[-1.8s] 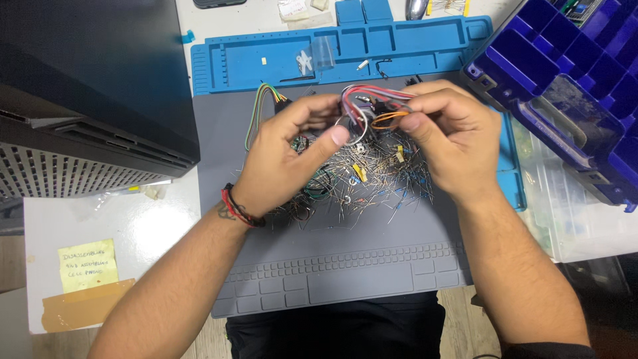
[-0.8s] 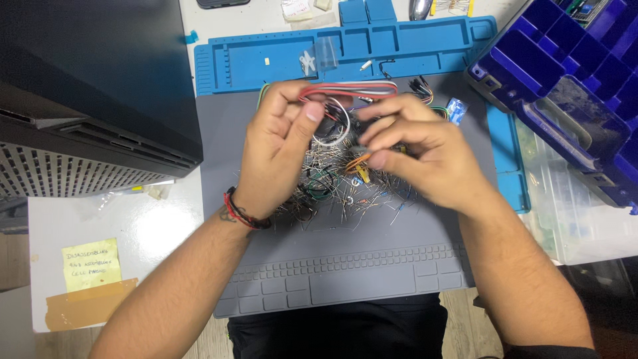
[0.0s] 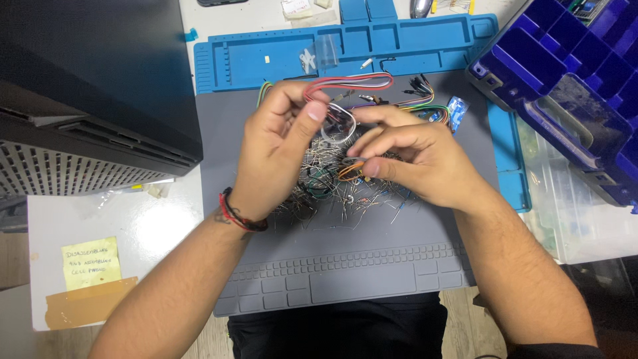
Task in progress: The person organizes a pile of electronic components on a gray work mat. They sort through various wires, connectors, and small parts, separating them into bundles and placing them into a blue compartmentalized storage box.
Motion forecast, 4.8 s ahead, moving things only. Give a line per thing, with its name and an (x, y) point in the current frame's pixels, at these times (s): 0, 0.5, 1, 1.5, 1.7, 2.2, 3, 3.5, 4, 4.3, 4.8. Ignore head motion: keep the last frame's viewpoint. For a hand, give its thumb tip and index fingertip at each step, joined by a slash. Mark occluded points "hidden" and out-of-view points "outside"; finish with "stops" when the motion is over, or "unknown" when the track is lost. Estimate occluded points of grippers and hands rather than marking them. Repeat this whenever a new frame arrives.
red, white and purple ribbon cable: (341, 83) (320, 74) (271, 64) (297, 87) (313, 96) (334, 108) (270, 108) (252, 110) stops
orange jumper wire bundle: (351, 170) (376, 148) (403, 119) (398, 107) (376, 141) (395, 134) (424, 122) (418, 110) (411, 115) (380, 136) (370, 133)
white jumper wire: (338, 125) (370, 124) (388, 144) (388, 144) (388, 144) (388, 144) (388, 144) (388, 144) (388, 144) hidden hidden
blue jumper wire: hidden (325, 122) (325, 122) (325, 122) (325, 122) (325, 122) (325, 122) (325, 122) (334, 111) (340, 104) (363, 128)
left hand: (317, 107)/(323, 102) (292, 91)/(304, 86) (279, 97)/(286, 90) (299, 104)/(299, 94) (322, 109)/(318, 93) (340, 127)/(337, 109) (280, 119)/(256, 124) (322, 120)/(310, 116) (315, 106)/(309, 111) (335, 112)/(329, 95) (365, 149)/(362, 124)
right hand: (363, 169)/(359, 162) (387, 151)/(382, 146) (411, 125)/(413, 121) (405, 107)/(412, 99) (378, 138)/(386, 99) (364, 141)/(357, 136) (420, 118)/(423, 90) (423, 100)/(429, 84) (414, 108)/(422, 91) (386, 136)/(395, 118) (374, 135)/(389, 119)

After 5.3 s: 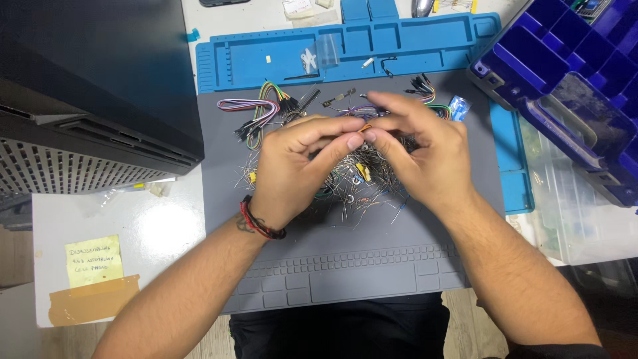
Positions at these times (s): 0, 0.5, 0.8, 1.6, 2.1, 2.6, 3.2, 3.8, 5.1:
orange jumper wire bundle: (365, 130) (367, 127) (367, 130) (362, 127) (341, 114) (343, 115) (347, 120) (393, 180) (351, 115)
white jumper wire: hidden hidden hidden hidden (385, 142) (390, 148) (403, 118) (422, 110) (362, 127)
blue jumper wire: (366, 124) (369, 122) (370, 125) (364, 123) (339, 108) (343, 107) (369, 142) (394, 174) (350, 106)
yellow capacitor: (405, 155) (405, 155) (405, 155) (405, 155) (405, 155) (401, 143) (396, 125) (403, 165) hidden
left hand: (358, 142)/(361, 126) (356, 138)/(363, 117) (358, 144)/(368, 127) (350, 135)/(368, 121) (329, 115)/(349, 113) (328, 115)/(348, 113) (333, 119)/(353, 115) (387, 183)/(400, 174) (342, 128)/(360, 111)
right hand: (366, 132)/(374, 100) (374, 124)/(373, 113) (375, 123)/(376, 108) (368, 130)/(370, 116) (400, 141)/(407, 134) (403, 144)/(406, 139) (426, 99)/(433, 102) (447, 91)/(455, 92) (370, 121)/(365, 110)

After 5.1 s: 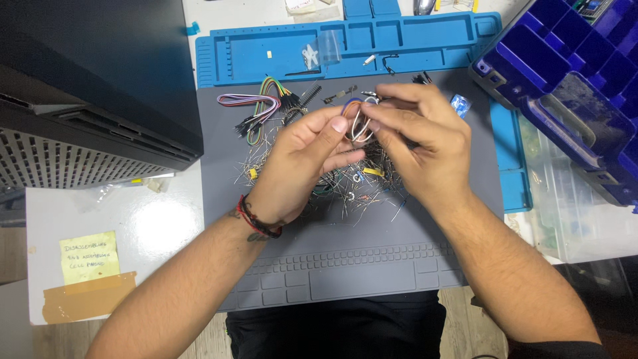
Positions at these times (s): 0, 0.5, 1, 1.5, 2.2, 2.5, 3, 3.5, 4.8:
orange jumper wire bundle: (352, 112) (354, 113) (360, 118) (354, 130) (343, 138) (344, 149) (343, 149) (341, 150) (355, 136)
white jumper wire: (363, 124) (378, 137) (368, 134) (358, 141) (349, 145) (345, 153) (342, 151) (339, 150) (353, 138)
left hand: (343, 125)/(361, 108) (351, 129)/(375, 115) (351, 131)/(373, 114) (351, 137)/(379, 121) (349, 138)/(371, 113) (364, 155)/(377, 137) (355, 157)/(369, 158) (359, 161)/(356, 147) (364, 159)/(329, 145)
right hand: (371, 118)/(367, 106) (373, 117)/(378, 114) (368, 118)/(378, 117) (368, 116)/(359, 125) (339, 153)/(342, 118) (350, 145)/(346, 128) (347, 151)/(330, 144) (355, 147)/(350, 135) (360, 139)/(356, 119)

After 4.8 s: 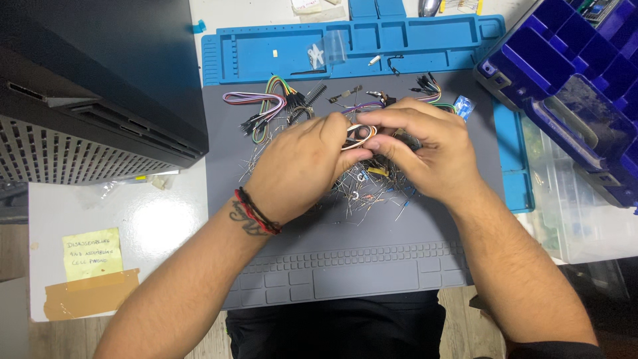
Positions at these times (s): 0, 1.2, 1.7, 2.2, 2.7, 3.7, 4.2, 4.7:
orange jumper wire bundle: (361, 135) (371, 124) (364, 130) (341, 101) (338, 99) (352, 110) (345, 108) (341, 110)
white jumper wire: (359, 137) (370, 125) (362, 131) (335, 104) (335, 101) (346, 111) (339, 106) (333, 105)
blue jumper wire: hidden hidden hidden (349, 91) (345, 88) (359, 104) (350, 102) (346, 103)
purple jumper wire: hidden hidden hidden (367, 121) (372, 111) (367, 108) (352, 110) (347, 111)
left hand: (370, 158)/(334, 143) (365, 144)/(364, 101) (354, 135)/(362, 110) (346, 116)/(341, 86) (349, 117)/(343, 87) (359, 131)/(373, 105) (344, 120)/(368, 105) (337, 117)/(361, 111)
right hand: (366, 137)/(363, 117) (371, 130)/(375, 107) (368, 137)/(373, 112) (367, 138)/(377, 124) (387, 105)/(385, 111) (363, 133)/(367, 115) (358, 128)/(358, 122) (343, 142)/(347, 135)

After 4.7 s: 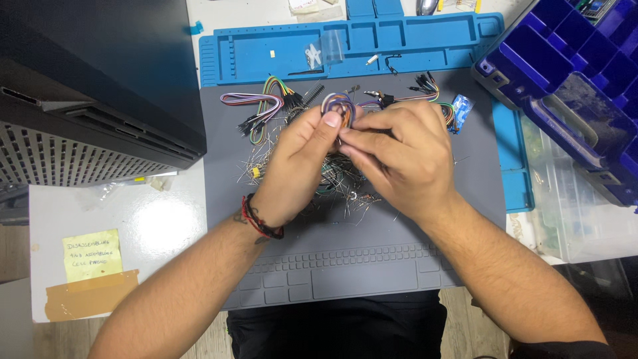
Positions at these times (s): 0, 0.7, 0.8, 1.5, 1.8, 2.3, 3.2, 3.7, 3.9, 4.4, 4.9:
orange jumper wire bundle: (339, 109) (345, 111) (347, 114) (354, 142) (356, 145) (367, 138) (374, 150) (382, 149) (386, 149) (558, 45) (525, 50)
white jumper wire: (331, 104) (340, 109) (341, 110) hidden hidden hidden (375, 148) (388, 146) (392, 147) (553, 45) (539, 47)
blue jumper wire: (344, 102) (346, 105) (349, 109) (354, 135) (356, 145) (368, 136) (374, 149) (379, 148) (382, 147) hidden hidden
purple jumper wire: (345, 110) (343, 113) (348, 115) (354, 142) (356, 144) (366, 138) (374, 151) (379, 150) (382, 150) hidden hidden
left hand: (335, 116)/(359, 109) (344, 124)/(369, 116) (347, 130)/(368, 112) (344, 150)/(349, 150) (343, 156)/(341, 158) (361, 150)/(356, 160) (361, 157)/(375, 177) (363, 151)/(383, 180) (363, 151)/(385, 170) (348, 127)/(359, 133) (296, 86)/(306, 103)
right hand: (340, 141)/(345, 134) (350, 135)/(367, 117) (354, 131)/(368, 110) (365, 138)/(355, 122) (364, 145)/(357, 132) (372, 141)/(368, 122) (367, 173)/(352, 147) (366, 178)/(361, 137) (381, 174)/(383, 129) (542, 64)/(584, 27) (529, 63)/(530, 52)

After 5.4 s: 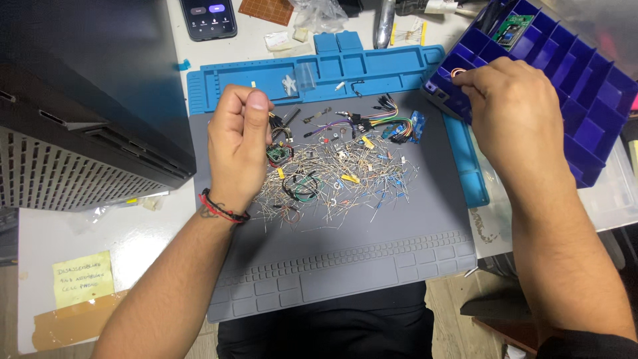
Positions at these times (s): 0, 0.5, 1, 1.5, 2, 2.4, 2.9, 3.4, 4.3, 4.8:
white jumper wire: (458, 72) (452, 73) (455, 69) (468, 83) (468, 83) (468, 83) (468, 83) (468, 83) (468, 83) hidden
small green circuit board: (278, 153) (278, 153) (278, 153) (274, 154) (269, 136) (263, 129) (278, 161) hidden hidden hidden
red jumper wire: (280, 162) (280, 162) (280, 162) (279, 158) (278, 155) (280, 158) (322, 127) (315, 134) (481, 63) (457, 70)
left hand: (258, 97)/(265, 113) (247, 94)/(259, 108) (230, 90)/(249, 102) (282, 157)/(269, 141) (257, 147)/(250, 143) (255, 143)/(251, 124) (278, 170)/(273, 153) (308, 131)/(310, 127) (318, 138)/(320, 127) (320, 141)/(320, 137)
right hand: (468, 85)/(458, 77) (454, 97)/(453, 76) (460, 106)/(456, 74) (344, 147)/(342, 125) (289, 165)/(286, 155) (294, 158)/(296, 157) (337, 119)/(334, 124) (328, 134)/(325, 133) (478, 76)/(490, 60) (466, 79)/(462, 66)

